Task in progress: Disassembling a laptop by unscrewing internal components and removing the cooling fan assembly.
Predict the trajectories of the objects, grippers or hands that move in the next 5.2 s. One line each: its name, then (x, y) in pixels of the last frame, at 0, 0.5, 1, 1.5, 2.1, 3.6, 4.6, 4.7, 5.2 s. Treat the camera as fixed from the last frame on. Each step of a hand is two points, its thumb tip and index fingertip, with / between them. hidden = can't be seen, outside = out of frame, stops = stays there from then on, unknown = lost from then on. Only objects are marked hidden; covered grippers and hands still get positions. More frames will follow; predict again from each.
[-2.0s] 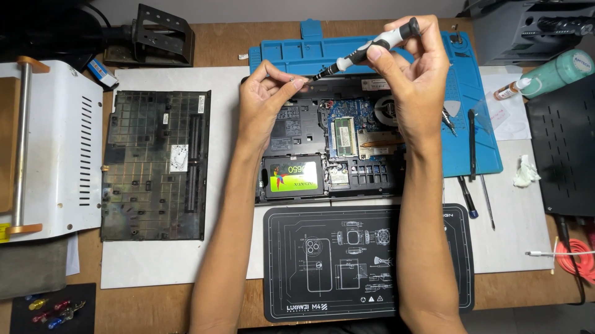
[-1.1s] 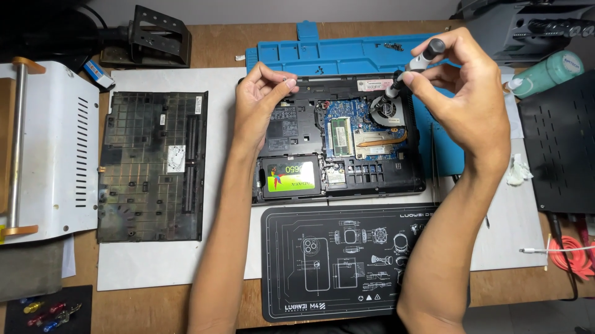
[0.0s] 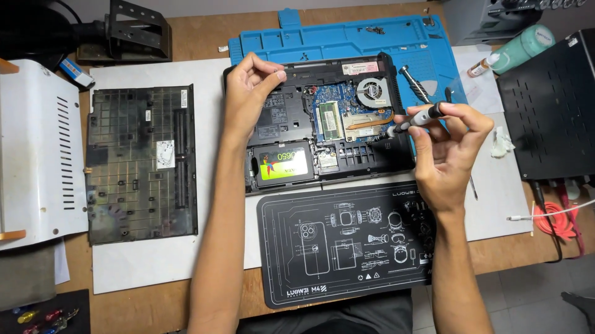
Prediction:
black and white precision screwdriver: (414, 121) (403, 120) (406, 120) (395, 132) (396, 118) (387, 100) (392, 122) stops
right hand: (416, 127)/(444, 113) (410, 126)/(429, 108) (397, 114)/(427, 94) (393, 137)/(414, 129) (393, 108)/(405, 103) (381, 104)/(399, 95) (386, 118)/(393, 91) (389, 127)/(386, 94) (405, 123)/(387, 94)

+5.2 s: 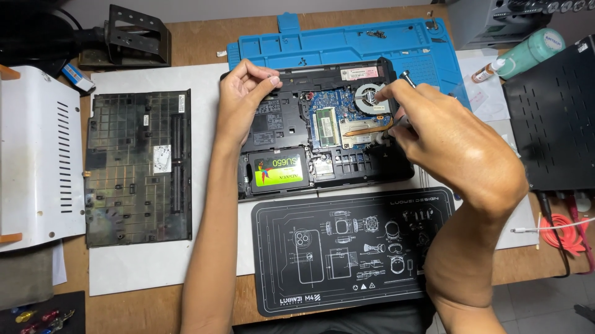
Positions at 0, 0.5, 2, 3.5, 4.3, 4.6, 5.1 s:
black and white precision screwdriver: (392, 131) (390, 128) (389, 131) (376, 122) (375, 94) (376, 90) (374, 81)
left hand: (277, 79)/(267, 81) (277, 80)/(266, 82) (276, 78)/(264, 81) (276, 79)/(268, 81) (278, 80)/(271, 81) (296, 95)/(301, 92) (317, 101)/(329, 101)
right hand: (400, 132)/(383, 102) (390, 124)/(403, 119) (391, 134)/(389, 121) (381, 111)/(384, 103) (381, 80)/(381, 80) (385, 73)/(384, 78) (391, 59)/(387, 69)

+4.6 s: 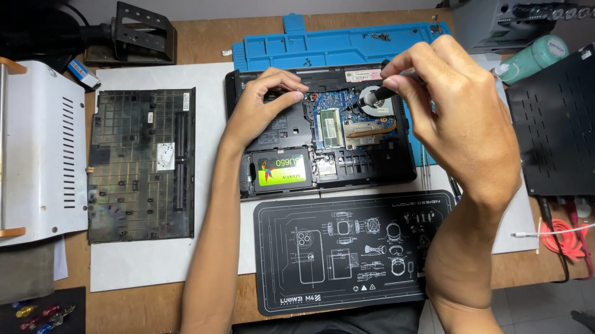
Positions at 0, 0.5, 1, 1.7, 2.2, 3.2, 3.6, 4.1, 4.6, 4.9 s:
black and white precision screwdriver: (383, 92) (382, 83) (383, 82) (378, 86) (381, 85) (433, 71) (428, 75) (418, 96) (332, 114) (247, 173)
left hand: (302, 95)/(306, 92) (323, 102)/(334, 101) (328, 103)/(339, 102) (327, 100)/(338, 102) (328, 101)/(339, 101) (281, 71)/(290, 68) (277, 70)/(287, 67) (284, 73)/(293, 69) (259, 66)/(269, 64) (239, 64)/(250, 62)
right hand: (393, 74)/(392, 79) (400, 61)/(395, 71) (398, 57)/(394, 71) (388, 73)/(383, 79) (384, 76)/(385, 74) (436, 50)/(440, 48) (429, 55)/(434, 54) (405, 95)/(418, 70) (328, 123)/(351, 79) (243, 188)/(246, 150)

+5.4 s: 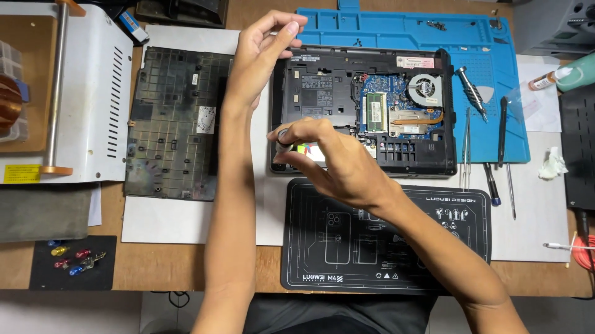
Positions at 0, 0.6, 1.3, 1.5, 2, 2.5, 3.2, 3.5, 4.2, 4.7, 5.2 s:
black and white precision screwdriver: (283, 142) (283, 148) (277, 140) (296, 129) (315, 10) (291, 3) outside outside outside outside outside
left hand: (296, 25)/(306, 26) (290, 24)/(300, 24) (287, 21)/(299, 21) (288, 22)/(300, 22) (263, 19)/(281, 15) (266, 26)/(281, 18) (267, 24)/(282, 17) (265, 26)/(278, 20) stops
right hand: (281, 162)/(291, 138) (271, 168)/(290, 141) (283, 157)/(284, 131) (299, 142)/(309, 110) outside outside outside outside outside outside outside

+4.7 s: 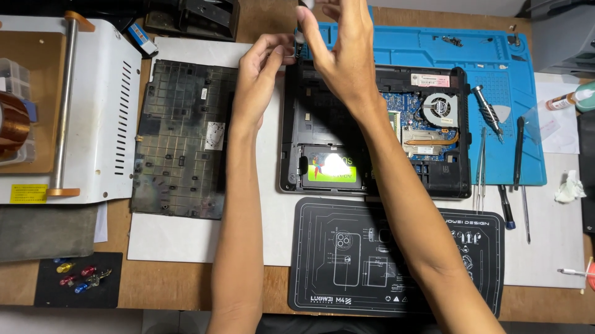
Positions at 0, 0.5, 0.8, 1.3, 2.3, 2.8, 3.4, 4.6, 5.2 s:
black and white precision screwdriver: (304, 20) (301, 20) (303, 23) (303, 24) (300, 26) (302, 23) (298, 22) (392, 21) (536, 48)
right hand: (303, 11)/outside (293, 15)/(316, 12) (300, 12)/(315, 3) (299, 15)/(315, 8) (295, 18)/(311, 13) (296, 17)/(311, 7) (292, 22)/(307, 17) (406, 1)/outside (552, 35)/(567, 23)

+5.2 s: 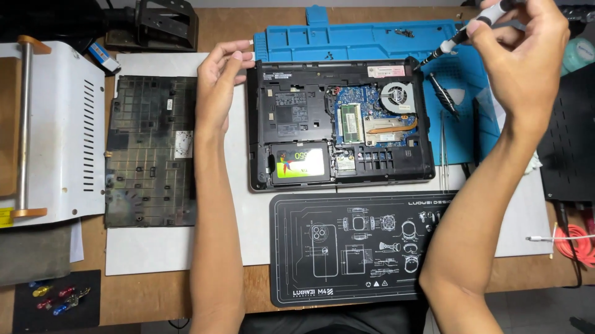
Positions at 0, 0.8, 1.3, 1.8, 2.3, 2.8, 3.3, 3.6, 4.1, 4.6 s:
black and white precision screwdriver: (465, 33) (463, 31) (455, 33) (447, 32) (448, 31) (452, 28) (451, 32) (446, 33) (452, 32) (447, 32)
right hand: (477, 20)/(486, 8) (471, 19)/(485, 33) (462, 21)/(485, 33) (455, 14)/(482, 5) (456, 12)/(480, 1) (459, 12)/(492, 1) (460, 6)/outside (445, 14)/outside (475, 14)/(496, 1) (459, 16)/outside

